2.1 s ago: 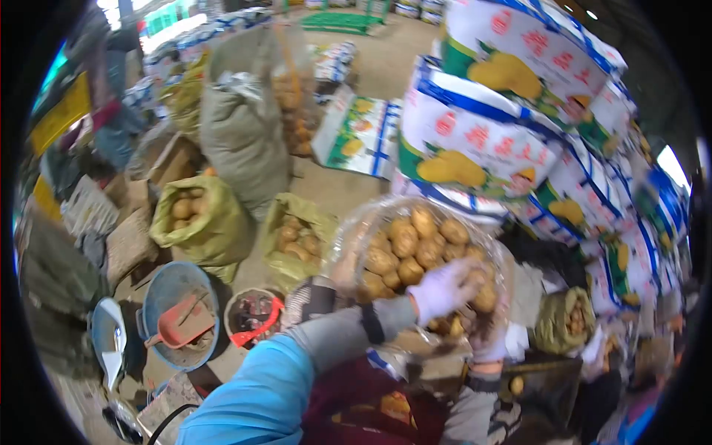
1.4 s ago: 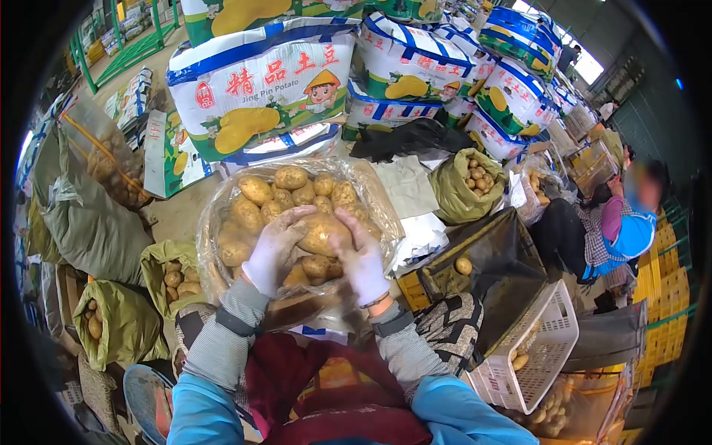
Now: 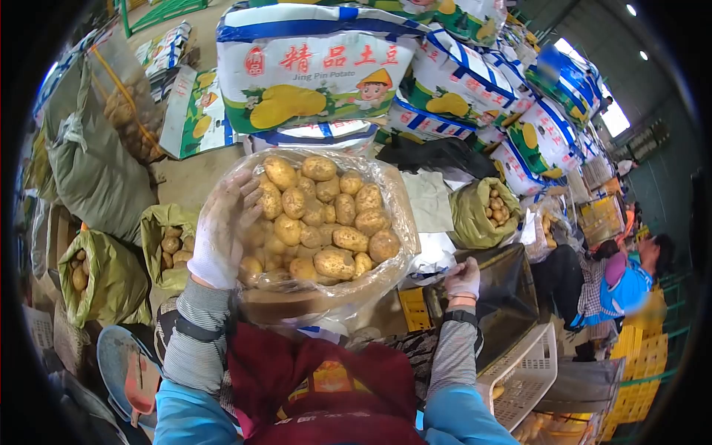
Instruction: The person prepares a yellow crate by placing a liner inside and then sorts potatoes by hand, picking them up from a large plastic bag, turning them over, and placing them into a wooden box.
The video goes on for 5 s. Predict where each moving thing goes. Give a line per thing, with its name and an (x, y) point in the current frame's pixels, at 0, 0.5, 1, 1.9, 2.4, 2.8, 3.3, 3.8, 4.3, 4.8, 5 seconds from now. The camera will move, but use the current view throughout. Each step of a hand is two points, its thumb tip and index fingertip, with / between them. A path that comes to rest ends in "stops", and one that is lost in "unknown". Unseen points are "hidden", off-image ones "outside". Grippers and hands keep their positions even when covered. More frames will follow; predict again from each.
oval yellow-brown potato: (465, 289) (444, 303) (444, 303) (444, 303) (444, 303) (444, 303) hidden hidden hidden hidden hidden
speckled round potato: (314, 212) (280, 196) (328, 221) (329, 223) (339, 220) (358, 230) (479, 293) (498, 289) stops
large oblong potato: (334, 264) (334, 264) (334, 264) (334, 264) (334, 264) (334, 264) (334, 264) (330, 260) (353, 233) (345, 237) (339, 230)
left hand: (231, 187)/(245, 173) (229, 182)/(238, 164) (318, 204)/(311, 200) (329, 217)/(325, 198) (326, 250)/(333, 206) (343, 244)/(355, 226) (282, 211)/(287, 187) (282, 212)/(285, 182) (318, 224)/(318, 208) (339, 232)/(343, 212) (332, 244)/(326, 204)
right hand: (471, 259)/(468, 262) (284, 213)/(291, 185) (342, 215)/(335, 195) (344, 224)/(355, 216) (343, 236)/(357, 202) (378, 229)/(368, 216) (484, 286)/(475, 278) (325, 267)/(324, 249) (339, 255)/(356, 214) (330, 256)/(353, 208) (340, 241)/(367, 201)

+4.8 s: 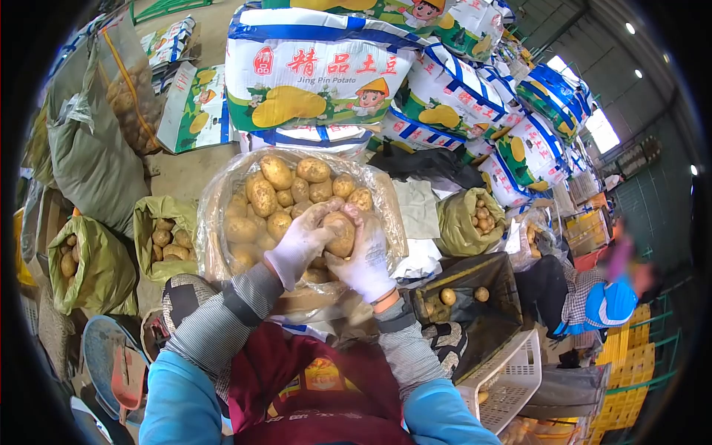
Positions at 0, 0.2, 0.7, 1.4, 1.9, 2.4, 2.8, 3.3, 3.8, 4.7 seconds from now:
large oblong potato: (339, 234) (335, 226) (342, 235) (347, 230) (350, 235) (354, 230) (355, 224) (355, 229) (519, 292) hidden
left hand: (336, 226)/(340, 209) (329, 238)/(325, 200) (335, 255)/(345, 228) (350, 244)/(351, 204) (351, 255)/(358, 214) (347, 244)/(355, 203) (334, 231)/(338, 208) (334, 227)/(344, 214) (325, 200)/(339, 202) (269, 187)/(286, 177)
right hand: (326, 250)/(350, 204) (336, 235)/(363, 199) (372, 220)/(372, 207) (373, 243)/(374, 216) (371, 244)/(371, 219) (390, 234)/(368, 222) (374, 228)/(372, 215) (345, 254)/(382, 206) (532, 309)/(526, 285) (404, 261)/(392, 251)

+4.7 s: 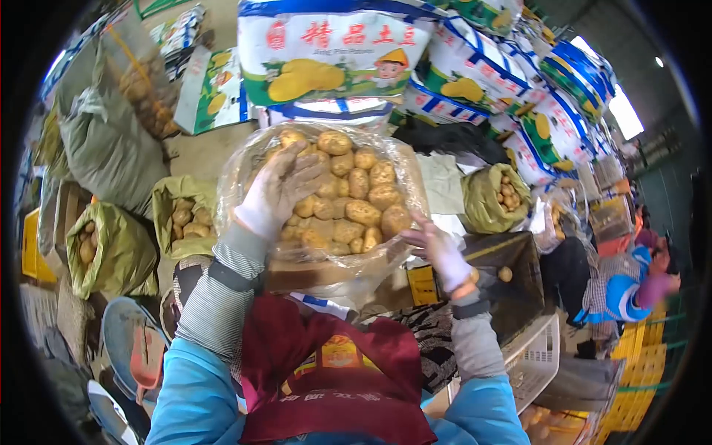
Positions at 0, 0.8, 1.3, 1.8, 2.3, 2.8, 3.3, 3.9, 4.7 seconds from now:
smooth yellow potato: (346, 231) (331, 217) (370, 194) (589, 322) hidden hidden hidden hidden hidden
small speckled potato: hidden hidden hidden hidden hidden (332, 206) (321, 190) (363, 195) (346, 193)
left hand: (287, 155)/(305, 146) (327, 180)/(329, 153) (360, 220)/(369, 174) (318, 154)/(312, 139) (325, 166)/(337, 157) (243, 150)/(246, 142) (294, 161)/(291, 138) (358, 208)/(362, 175) (332, 176)/(343, 175)
right hand: (426, 232)/(414, 221) (349, 207)/(336, 206) (363, 207)/(374, 178) (593, 331)/(589, 316) (595, 407)/(593, 400) (370, 216)/(379, 181) (326, 181)/(321, 184) (374, 184)/(376, 186) (360, 183)/(363, 170)

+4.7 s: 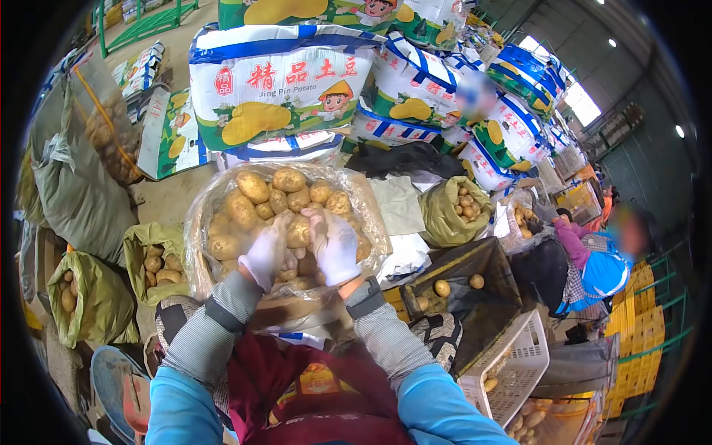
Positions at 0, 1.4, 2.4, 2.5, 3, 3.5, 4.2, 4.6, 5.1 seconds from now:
small speckled potato: (298, 231) (542, 278) hidden hidden hidden hidden hidden hidden hidden
plump yellow potato: (272, 235) (272, 235) (271, 230) (282, 220) (308, 238) (305, 236) (303, 236) (309, 230) (224, 201)
left hand: (284, 217)/(296, 214) (264, 212)/(274, 208) (231, 217)/(225, 195) (260, 228)/(253, 208) (317, 262)/(309, 213) (309, 259)/(308, 210) (296, 243)/(302, 216) (277, 216)/(299, 208) (208, 206)/(212, 192)
right hand: (311, 221)/(313, 208) (541, 271)/(536, 279) (266, 219)/(267, 218) (280, 213)/(280, 207) (314, 222)/(323, 211) (329, 210)/(324, 213) (331, 217)/(326, 202) (308, 242)/(321, 205) (315, 249)/(308, 238)

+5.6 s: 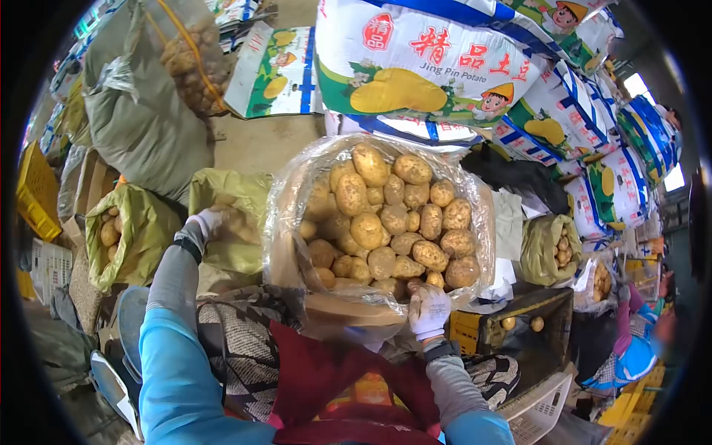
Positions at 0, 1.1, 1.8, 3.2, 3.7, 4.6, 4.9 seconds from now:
large speckled potato: (367, 229) (428, 257) (467, 276) hidden hidden hidden hidden
long golden potato: (370, 165) (370, 165) (370, 165) (370, 165) (365, 157) (458, 247) (444, 258)
left hand: (228, 213)/(230, 213) (433, 250)/(436, 226) (465, 315)/(485, 263) (344, 202)/(361, 180) (293, 174)/(312, 157) (458, 275)/(451, 232) (448, 244)/(440, 239)
right hand: (416, 296)/(415, 288) (420, 292)/(450, 267) (475, 301)/(492, 263) (534, 297)/(529, 289) (355, 172)/(375, 148) (503, 246)/(495, 230) (481, 258)/(484, 246)

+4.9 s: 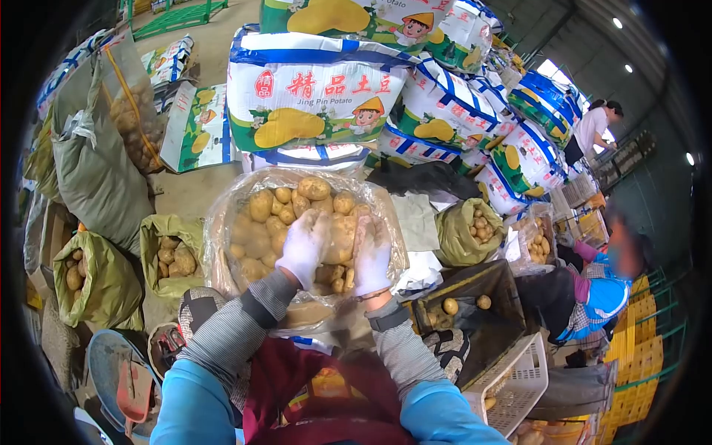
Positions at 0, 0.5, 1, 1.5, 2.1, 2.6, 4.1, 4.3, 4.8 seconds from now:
long golden potato: (338, 237) (345, 231) (342, 236) (351, 228) (353, 237) (344, 242) hidden hidden hidden
left hand: (328, 216)/(326, 218) (336, 241)/(337, 214) (341, 248)/(337, 209) (341, 225)/(347, 203) (341, 223)/(338, 219) (336, 251)/(336, 221) (292, 193)/(310, 200) (283, 189)/(303, 196) (282, 197)/(297, 198)
right hand: (360, 223)/(363, 215) (384, 225)/(371, 223) (362, 230)/(370, 213) (363, 242)/(378, 213) (377, 236)/(372, 224) (359, 239)/(369, 224) (385, 219)/(383, 214) (347, 231)/(353, 218) (333, 252)/(334, 235)

